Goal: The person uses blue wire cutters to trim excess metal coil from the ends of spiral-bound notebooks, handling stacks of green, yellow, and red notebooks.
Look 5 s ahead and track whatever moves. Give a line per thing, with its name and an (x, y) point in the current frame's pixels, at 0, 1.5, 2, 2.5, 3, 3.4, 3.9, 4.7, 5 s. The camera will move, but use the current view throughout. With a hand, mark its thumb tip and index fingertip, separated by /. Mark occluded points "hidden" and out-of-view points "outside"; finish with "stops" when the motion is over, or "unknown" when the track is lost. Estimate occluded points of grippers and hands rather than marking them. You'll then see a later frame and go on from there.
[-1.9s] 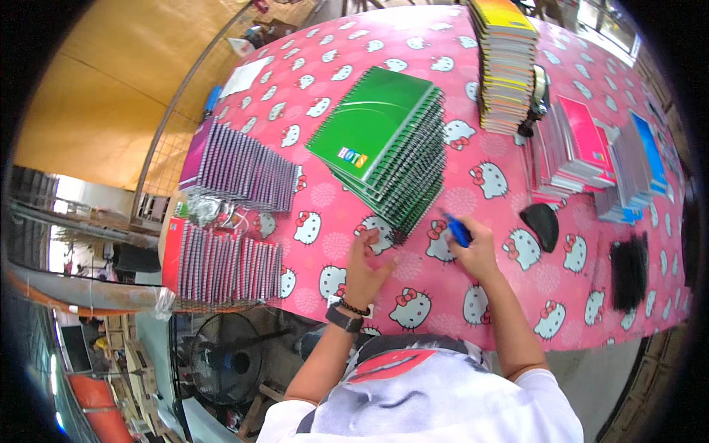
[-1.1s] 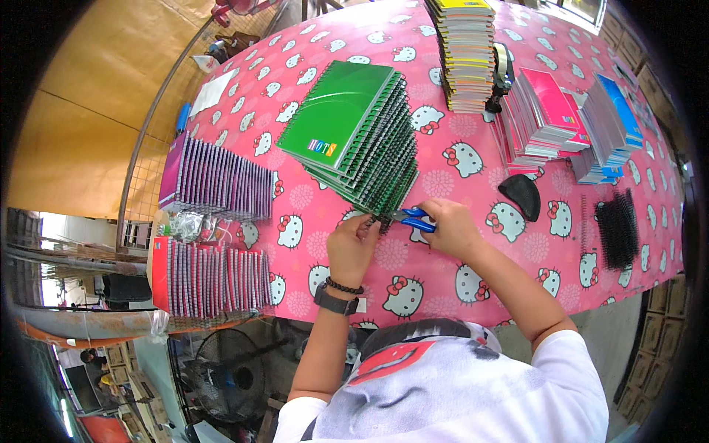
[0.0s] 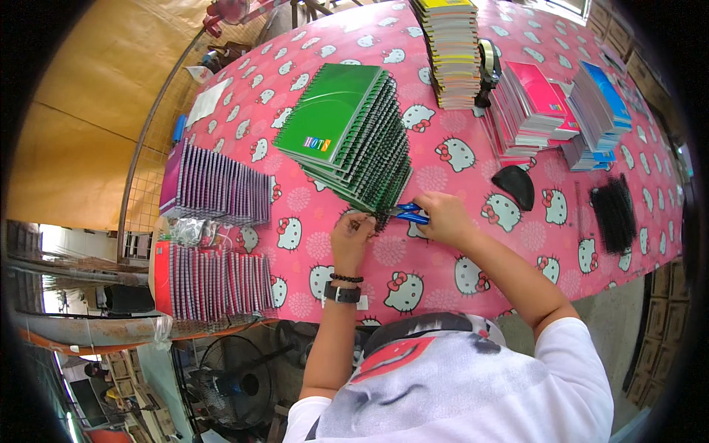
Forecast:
bunch of black coil offcuts: (356, 226) (364, 225) (364, 227) (367, 227) (367, 228) (364, 231) (371, 230) (375, 228) (378, 229)
left hand: (371, 218)/(367, 216) (381, 221)/(374, 214) (379, 222)/(375, 219) (384, 223)/(378, 218) (383, 225)/(375, 222) (379, 226)/(372, 223) (384, 225)/(377, 223) stops

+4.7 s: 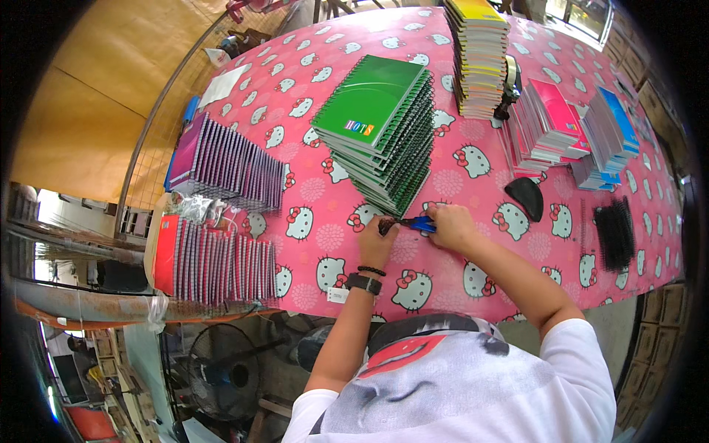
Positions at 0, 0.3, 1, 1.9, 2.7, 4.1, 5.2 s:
blue wire cutters: (420, 224) (421, 220) (465, 215) (486, 196) (444, 171) (381, 179) (382, 187)
bunch of black coil offcuts: (385, 226) (388, 227) (334, 290) hidden hidden hidden hidden
left hand: (397, 224)/(390, 222) (398, 227)/(390, 223) (329, 278)/(331, 272) (259, 329)/(256, 322) (377, 211)/(367, 196) (384, 139)/(356, 68) (370, 143)/(358, 68)
right hand: (432, 236)/(431, 218) (439, 227)/(435, 210) (464, 220)/(466, 201) (474, 206)/(477, 192) (437, 163)/(435, 168) (384, 199)/(381, 157) (382, 203)/(388, 165)

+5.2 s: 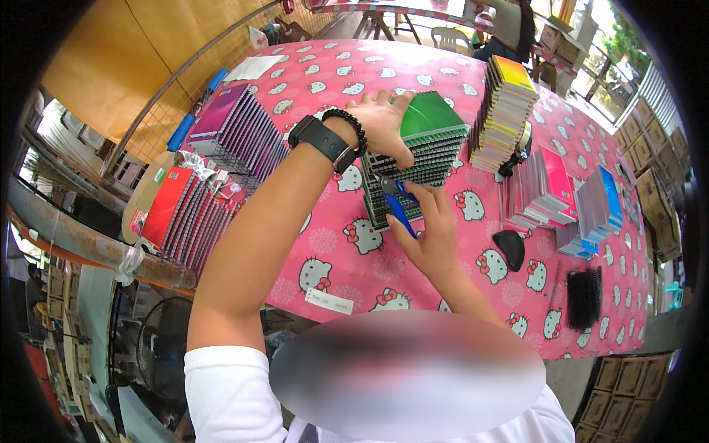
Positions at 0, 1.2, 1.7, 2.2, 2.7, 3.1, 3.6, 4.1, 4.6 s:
blue wire cutters: (399, 204) (403, 208) (399, 206) (397, 205) (400, 212) (399, 214) (401, 225) (395, 219) (397, 221)
right hand: (394, 218)/(410, 186) (393, 225)/(406, 198) (398, 221)/(409, 189) (396, 218)/(407, 192) (397, 227)/(408, 197) (392, 227)/(396, 204) (402, 222)/(394, 216) (391, 231)/(401, 204) (395, 233)/(404, 205)

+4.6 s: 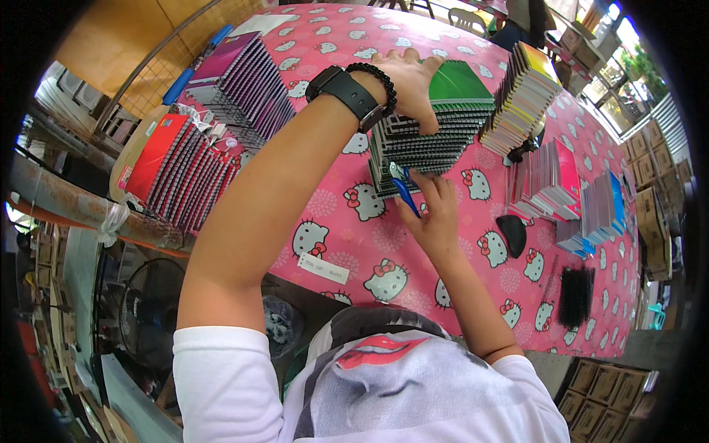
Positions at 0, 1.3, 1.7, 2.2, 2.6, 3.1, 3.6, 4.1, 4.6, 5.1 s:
blue wire cutters: (405, 188) (405, 202) (402, 194) (402, 197) (404, 202) (400, 202) (405, 204) (406, 203) (404, 202) (400, 200)
right hand: (402, 202)/(415, 173) (397, 205)/(408, 179) (399, 206)/(411, 180) (399, 205)/(413, 182) (402, 211)/(414, 187) (397, 216)/(411, 189) (397, 217)/(413, 193) (396, 215)/(406, 191) (398, 213)/(401, 193) (391, 206)/(394, 190)

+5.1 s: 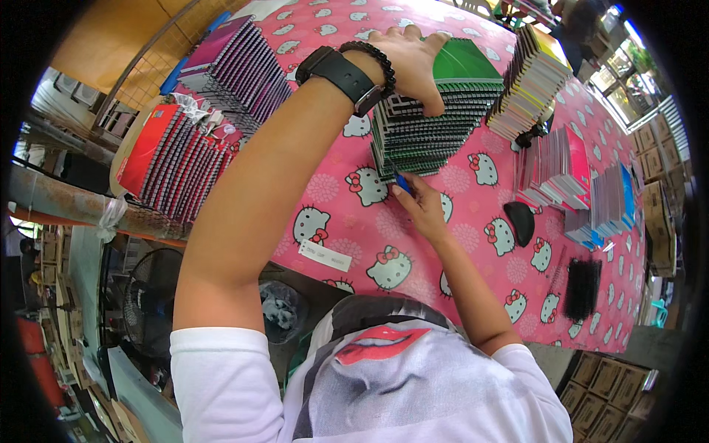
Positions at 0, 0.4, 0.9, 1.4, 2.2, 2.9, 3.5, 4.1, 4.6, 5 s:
blue wire cutters: (403, 185) (402, 182) (401, 184) (404, 188) (397, 189) (399, 187) (399, 191) (400, 193) (405, 201) (399, 193)

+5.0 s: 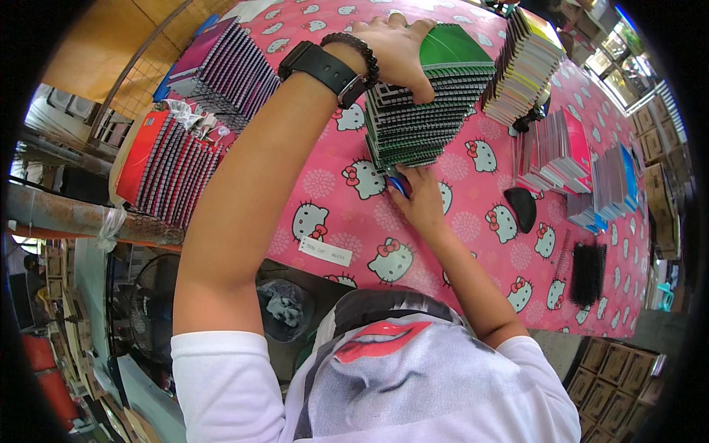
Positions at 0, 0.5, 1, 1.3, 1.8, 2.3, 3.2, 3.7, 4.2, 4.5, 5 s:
blue wire cutters: (397, 184) (396, 186) (398, 197) (398, 188) (403, 199) (397, 189) (393, 187) (394, 186) (392, 186) (392, 186) (415, 199)
right hand: (392, 188)/(397, 170) (390, 193)/(399, 168) (391, 189)/(388, 185) (393, 194)/(403, 172) (393, 191)/(394, 182) (390, 195)/(400, 173) (388, 195)/(396, 176) (388, 192)/(399, 175) (388, 193)/(394, 180) (390, 191)/(397, 177) (393, 182)/(396, 190)

